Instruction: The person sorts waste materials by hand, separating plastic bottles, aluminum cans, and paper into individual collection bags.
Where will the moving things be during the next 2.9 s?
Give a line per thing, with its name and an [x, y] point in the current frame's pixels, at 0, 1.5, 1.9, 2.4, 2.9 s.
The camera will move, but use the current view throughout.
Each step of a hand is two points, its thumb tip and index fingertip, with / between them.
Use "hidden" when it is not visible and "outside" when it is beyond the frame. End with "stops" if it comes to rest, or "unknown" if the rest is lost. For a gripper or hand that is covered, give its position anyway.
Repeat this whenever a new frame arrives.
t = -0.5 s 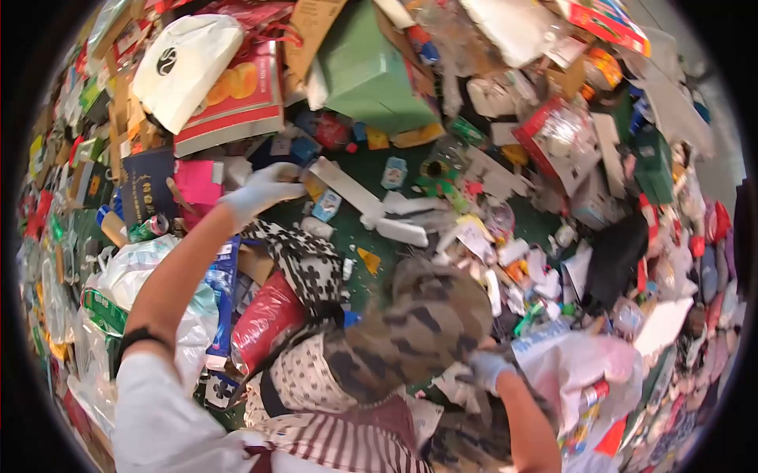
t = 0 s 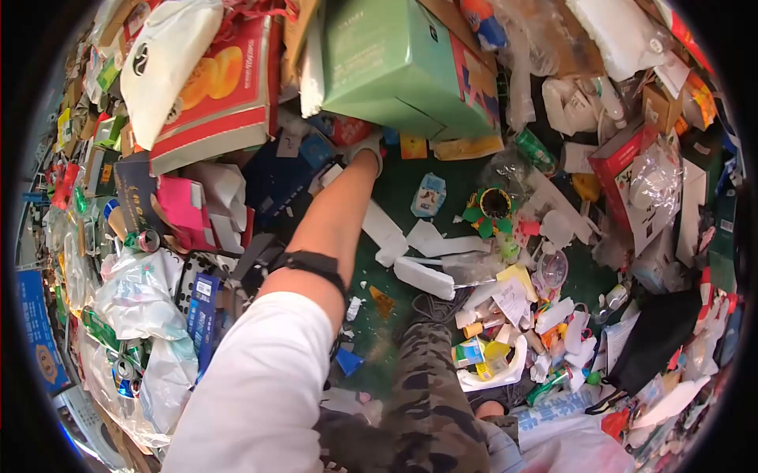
red drink can: [349, 130] outside outside hidden hidden
crushed green can: [547, 388] [547, 388] [547, 388] [582, 358] [526, 340]
left hand: [378, 131]/[338, 150] [425, 342]/[427, 325] [538, 322]/[539, 314] [539, 320]/[538, 305] [545, 322]/[546, 309]
right hand: [469, 444]/[475, 419] outside [587, 355]/[604, 350] [571, 355]/[596, 355] [543, 319]/[557, 299]

